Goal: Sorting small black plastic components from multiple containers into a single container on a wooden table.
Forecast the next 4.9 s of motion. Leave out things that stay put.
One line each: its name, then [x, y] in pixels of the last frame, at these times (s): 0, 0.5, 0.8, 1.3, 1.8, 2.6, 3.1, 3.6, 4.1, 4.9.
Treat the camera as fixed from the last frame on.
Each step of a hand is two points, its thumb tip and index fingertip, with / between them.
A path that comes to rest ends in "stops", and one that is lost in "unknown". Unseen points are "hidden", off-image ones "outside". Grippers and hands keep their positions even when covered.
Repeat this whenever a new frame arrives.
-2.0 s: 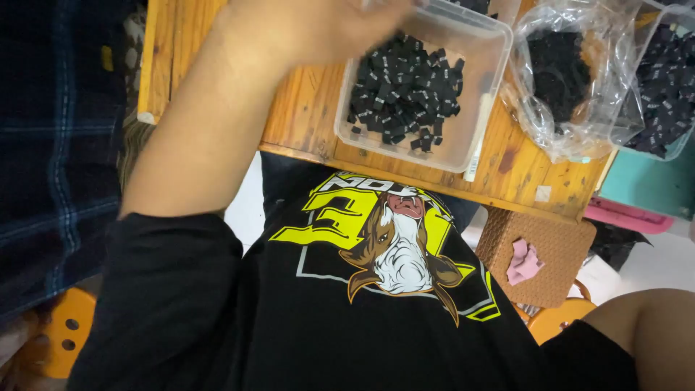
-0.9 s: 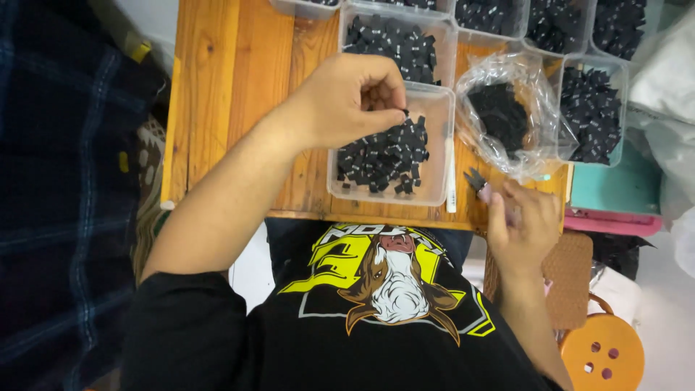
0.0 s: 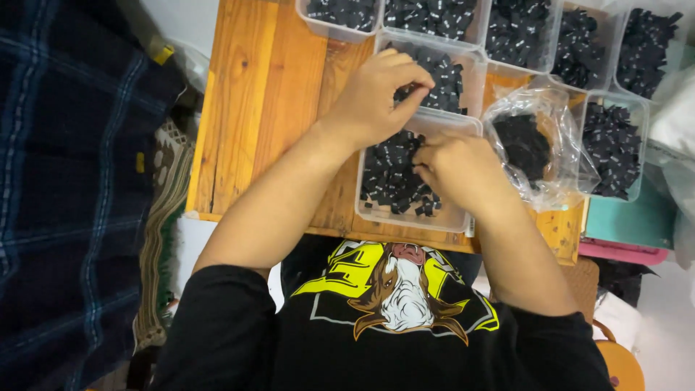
small pinch of black labels: hidden [412, 147] [431, 126] [435, 128] [438, 125] [438, 123] [444, 122] [448, 116] [453, 115] [431, 129]
left hand: [423, 89]/[430, 92] [423, 110]/[426, 116] [426, 134]/[423, 125] [429, 93]/[425, 97] [432, 119]/[426, 124] [434, 137]/[419, 135] [442, 131]/[419, 129] [433, 119]/[426, 121] [423, 95]/[417, 105] [419, 88]/[417, 97]
right hand: [419, 173]/[419, 164] [415, 160]/[414, 158] [438, 129]/[436, 131] [435, 131]/[434, 133] [436, 129]/[434, 127] [440, 126]/[436, 126] [444, 121]/[441, 122] [451, 118]/[447, 112] [453, 117]/[450, 111] [435, 130]/[428, 125]

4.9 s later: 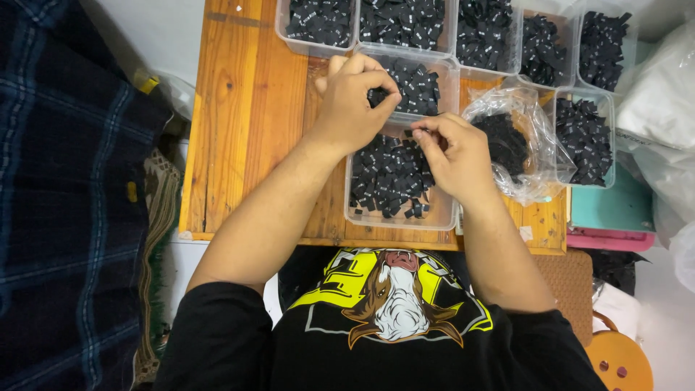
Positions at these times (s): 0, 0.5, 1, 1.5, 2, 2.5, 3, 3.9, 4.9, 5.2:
left hand: [399, 94]/[398, 102] [400, 95]/[399, 104] [399, 95]/[400, 101] [393, 91]/[396, 98] [391, 88]/[394, 98] [390, 88]/[395, 96] [418, 136]/[407, 133] [417, 123]/[407, 129] [412, 107]/[404, 116] [412, 100]/[403, 113]
right hand: [418, 131]/[411, 127] [415, 133]/[409, 129] [415, 134]/[409, 130] [414, 136]/[408, 133] [413, 136]/[408, 133] [413, 137]/[408, 134] [424, 127]/[417, 119] [403, 137]/[417, 105] [410, 137]/[415, 100] [405, 139]/[413, 120]

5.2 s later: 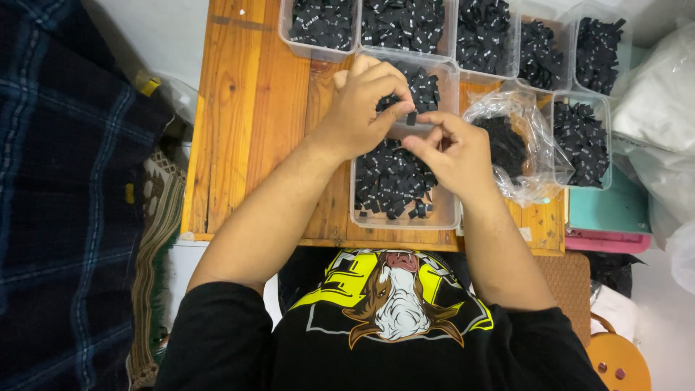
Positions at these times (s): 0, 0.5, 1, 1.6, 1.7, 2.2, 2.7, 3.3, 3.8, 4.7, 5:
pink-handled thread snips: hidden hidden hidden hidden hidden [495, 213] [548, 211] [538, 196] [535, 195] [548, 200] [525, 218]
small black label: [412, 117] [423, 119] [419, 121] [415, 109] [404, 107] [445, 113] [528, 145] [530, 167] [528, 166] hidden hidden
left hand: [415, 102]/[405, 115] [409, 94]/[402, 107] [419, 112]/[412, 120] [415, 114]/[406, 118] [406, 105]/[396, 111] [445, 112]/[447, 108] [521, 150]/[526, 141] [525, 169]/[534, 168] [524, 169]/[532, 168] [448, 90]/[452, 82] [428, 135]/[430, 134]
right hand: [407, 141]/[415, 123] [425, 127]/[426, 137] [424, 128]/[422, 141] [431, 124]/[425, 117] [479, 117]/[471, 112] [487, 232]/[501, 206] [553, 220]/[536, 201] [529, 187]/[529, 176] [527, 185]/[524, 177] [542, 200]/[548, 188] [518, 213]/[520, 201]

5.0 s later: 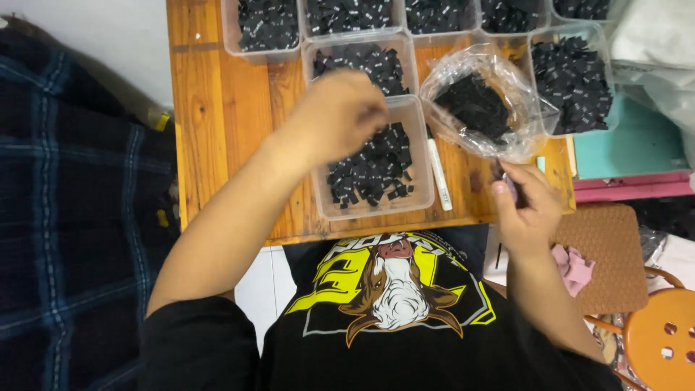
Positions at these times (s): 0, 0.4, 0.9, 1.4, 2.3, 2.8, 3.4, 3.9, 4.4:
pink-handled thread snips: [506, 184] [475, 186] [475, 184] [467, 178] stops
left hand: [380, 118]/[383, 116] [364, 144]/[364, 147] [367, 142]/[364, 146] [363, 74]/[368, 72] [358, 184]/[357, 169] [361, 169]/[357, 166] [372, 95]/[365, 101] [383, 127]/[379, 132] [387, 174]/[382, 163]
right hand: [496, 180]/[498, 166] [465, 183]/[469, 168] [464, 180]/[468, 164] [458, 177]/[467, 165] [456, 174]/[462, 163] stops

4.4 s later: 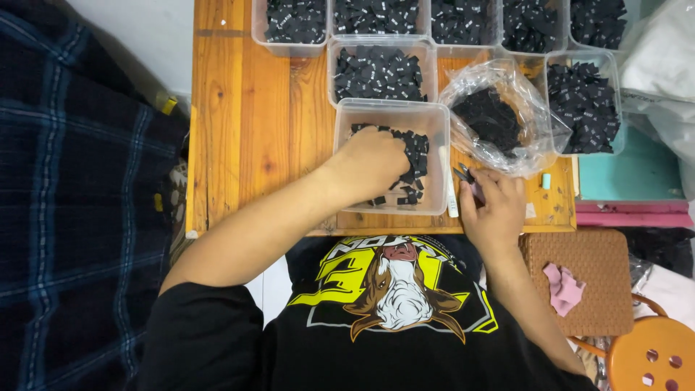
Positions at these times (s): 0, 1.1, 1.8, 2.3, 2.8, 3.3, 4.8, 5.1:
left hand: [397, 176]/[393, 166] [389, 79]/[399, 72] [332, 74]/[330, 73] [331, 71]/[326, 65] [326, 70]/[322, 66] [326, 71]/[326, 64] [385, 103]/[382, 105] [375, 98]/[373, 99]
right hand: [464, 181]/[471, 170] [464, 182]/[472, 168] [474, 185]/[476, 181] [493, 185]/[494, 182] [380, 188]/[350, 151] [373, 195]/[374, 146] [403, 120]/[402, 102] [405, 122]/[404, 106]

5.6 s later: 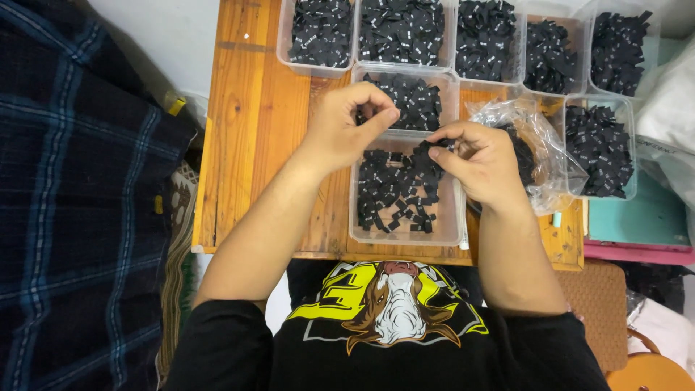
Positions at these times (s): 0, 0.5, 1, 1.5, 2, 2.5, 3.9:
left hand: [396, 115]/[396, 116] [398, 104]/[401, 101] [405, 121]/[402, 121] [399, 118]/[399, 109] [409, 147]/[407, 145] [406, 143]/[399, 141] [404, 130]/[407, 130]

